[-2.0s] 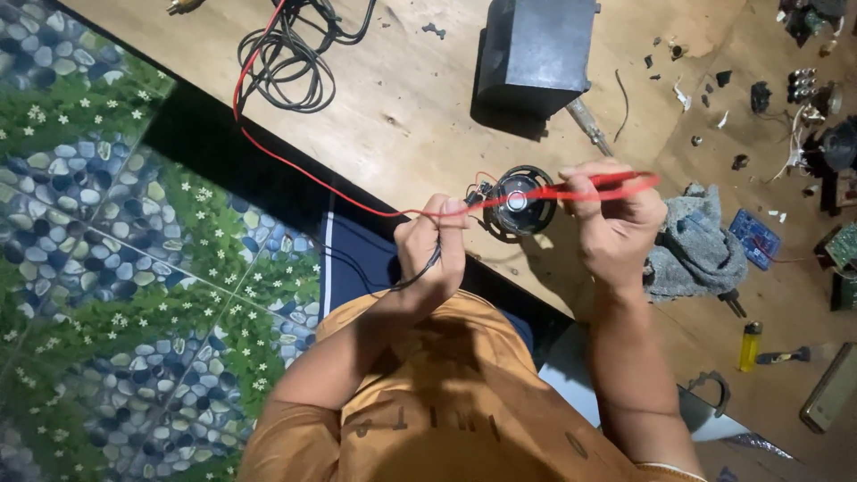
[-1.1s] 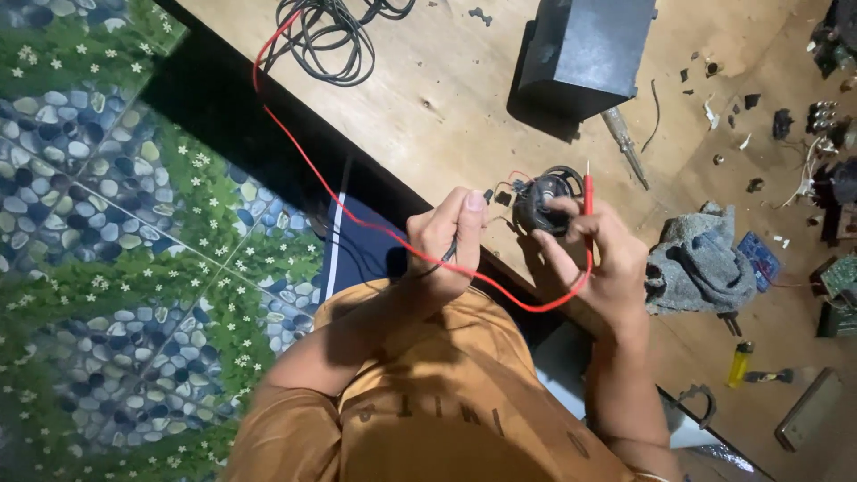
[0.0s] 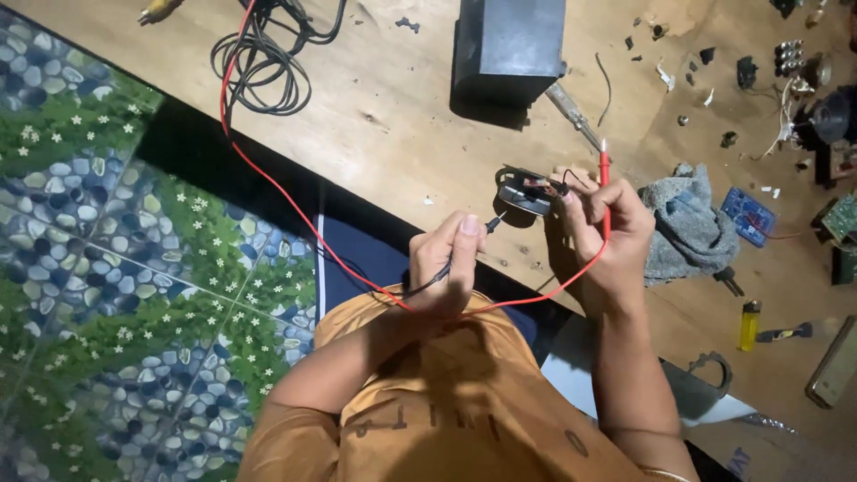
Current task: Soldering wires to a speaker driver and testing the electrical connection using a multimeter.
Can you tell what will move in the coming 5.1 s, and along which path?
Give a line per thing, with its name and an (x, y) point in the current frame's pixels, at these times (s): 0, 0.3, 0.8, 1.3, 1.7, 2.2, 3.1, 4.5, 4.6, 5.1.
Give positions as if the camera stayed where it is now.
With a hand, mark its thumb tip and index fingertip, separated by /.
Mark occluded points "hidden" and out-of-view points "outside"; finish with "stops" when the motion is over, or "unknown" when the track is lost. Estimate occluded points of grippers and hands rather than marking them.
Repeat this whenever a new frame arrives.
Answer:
red multimeter probe: (604, 181) (606, 185) (604, 175) (613, 134) (604, 109) (580, 102) (570, 114) (565, 135) (567, 133) (609, 145)
black multimeter probe: (474, 241) (473, 239) (468, 238) (463, 240) (463, 238) (460, 237) (449, 234) (442, 221) (439, 219) (449, 204)
round speaker driver: (525, 195) (533, 206) (520, 196) (533, 166) (532, 149) (525, 144) (517, 161) (505, 178) stops
small black speaker enclosure: (512, 46) (512, 46) (512, 46) (512, 46) (512, 46) (512, 45) (517, 50) (531, 79) stops
left hand: (464, 216)/(480, 255) (464, 217)/(480, 254) (456, 216)/(473, 255) (452, 218)/(471, 255) (452, 216)/(471, 255) (448, 215)/(466, 252) (440, 213)/(459, 248) (428, 202)/(450, 238) (425, 199)/(448, 236) (452, 174)/(468, 211)
right hand: (563, 195)/(590, 226) (571, 203)/(592, 226) (563, 192)/(590, 220) (572, 146)/(598, 174) (565, 119)/(588, 150) (554, 125)/(573, 141) (547, 139)/(562, 158) (538, 164)/(555, 173) (540, 163)/(556, 172) (635, 174)/(596, 156)

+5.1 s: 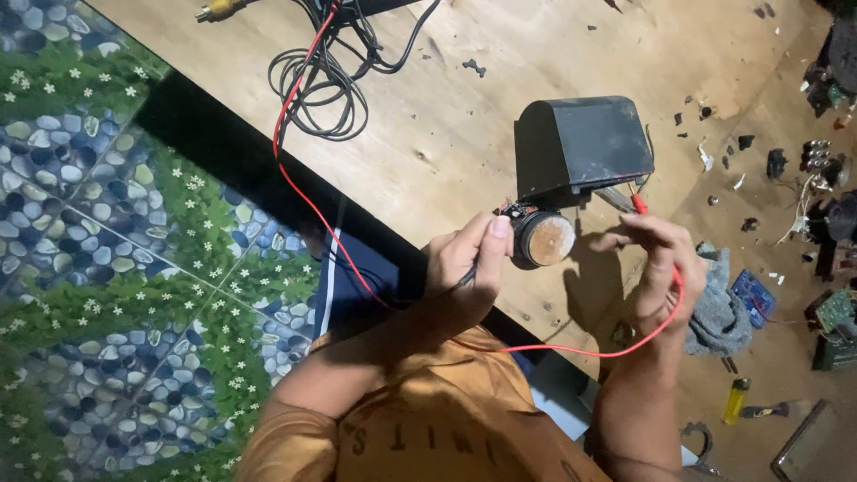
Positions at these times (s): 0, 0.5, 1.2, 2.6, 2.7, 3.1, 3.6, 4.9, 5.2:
red multimeter probe: (644, 213) (595, 235) (571, 208) (585, 191) (575, 189) (574, 186) (574, 179) stops
black multimeter probe: (486, 249) (488, 244) (486, 238) (464, 222) (459, 220) (460, 213) (465, 205) stops
left hand: (495, 221)/(502, 258) (503, 214)/(506, 242) (499, 202)/(506, 244) (475, 183)/(487, 226) (473, 184)/(483, 226) (474, 176)/(486, 218) (478, 169)/(489, 207) stops
right hand: (668, 247)/(628, 220) (622, 239)/(605, 228) (567, 203)/(578, 209) (570, 193)/(577, 191) (564, 195)/(574, 192) (565, 190)/(571, 185) (570, 182)/(580, 178) stops

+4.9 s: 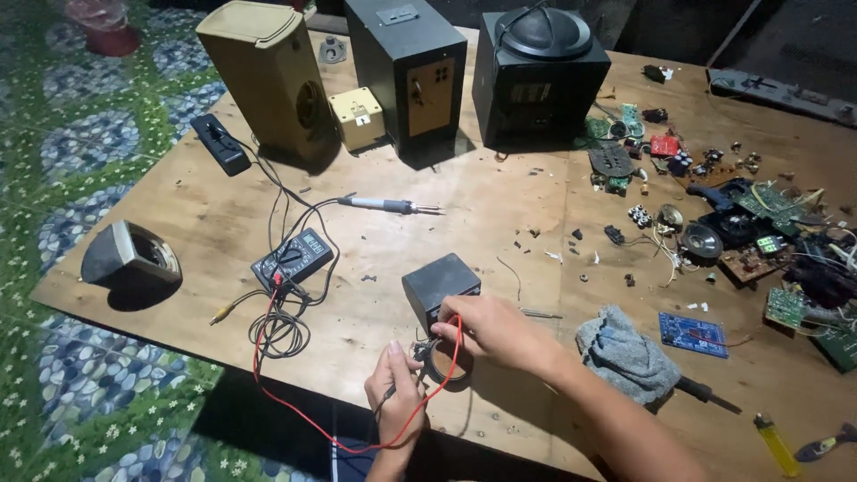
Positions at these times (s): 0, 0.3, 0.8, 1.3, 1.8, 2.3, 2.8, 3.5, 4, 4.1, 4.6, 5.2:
red multimeter probe: (447, 325) (448, 326) (447, 327) (447, 327) (447, 327) (446, 326) (446, 326) (445, 329) (446, 332) (446, 332) (438, 338) (437, 350)
black multimeter probe: (399, 379) (399, 378) (400, 379) (402, 378) (398, 375) (396, 373) (396, 373) (395, 375) (396, 378) (396, 379) (388, 384) (386, 397)
left hand: (396, 349)/(420, 371) (397, 348)/(419, 372) (397, 349)/(420, 372) (402, 347)/(420, 366) (392, 349)/(417, 369) (392, 349)/(414, 364) (388, 348)/(413, 364) (391, 349)/(415, 366) (391, 351)/(415, 370) (391, 352)/(415, 370) (385, 364)/(407, 382) (376, 369)/(405, 385)
right hand: (439, 331)/(450, 327) (439, 331)/(449, 326) (440, 331)/(450, 326) (437, 331)/(452, 328) (438, 332)/(448, 327) (437, 332)/(449, 327) (436, 331)/(450, 326) (436, 335)/(447, 331) (435, 337)/(447, 333) (436, 337)/(446, 334) (436, 345)/(444, 343) (429, 355)/(434, 349)

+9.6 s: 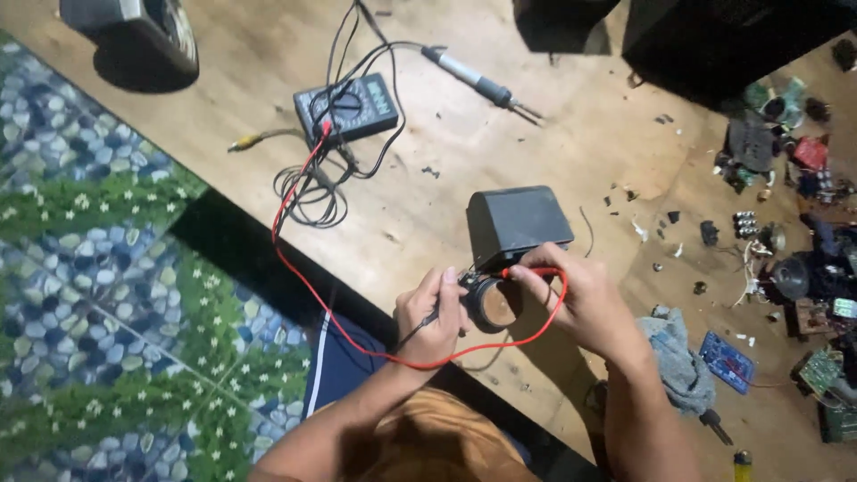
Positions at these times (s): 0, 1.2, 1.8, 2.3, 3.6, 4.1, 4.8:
left hand: (448, 272)/(467, 299) (446, 268)/(457, 293) (446, 268)/(457, 292) (447, 267)/(457, 292) (447, 265)/(458, 290) (449, 265)/(459, 289) (453, 266)/(449, 283)

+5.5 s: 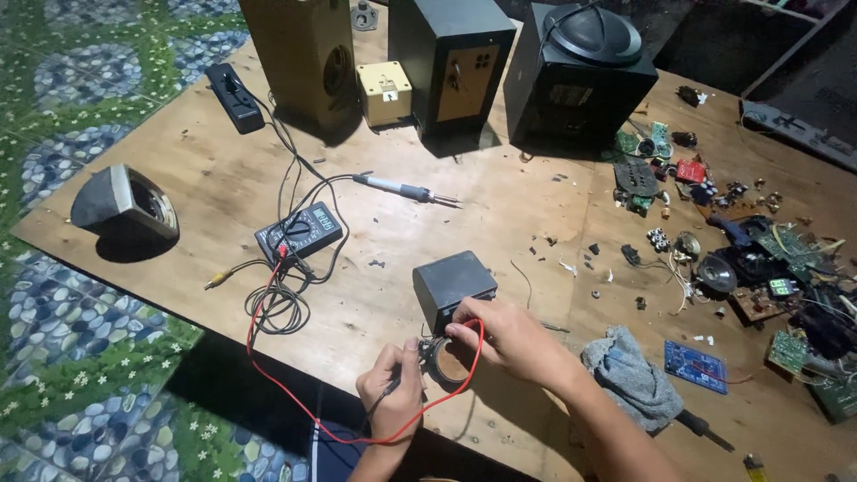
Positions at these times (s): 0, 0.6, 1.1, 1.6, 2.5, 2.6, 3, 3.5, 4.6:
black multimeter probe: (404, 372) (404, 376) (396, 382) (395, 383) (394, 384) (395, 385) (397, 383) (400, 383) (381, 399)
left hand: (414, 344)/(416, 376) (409, 346)/(420, 370) (398, 352)/(410, 382) (397, 352)/(411, 385) (400, 354)/(409, 394) (401, 354)/(408, 393) (402, 354)/(410, 392) (404, 355)/(412, 390) (372, 378)/(392, 394)

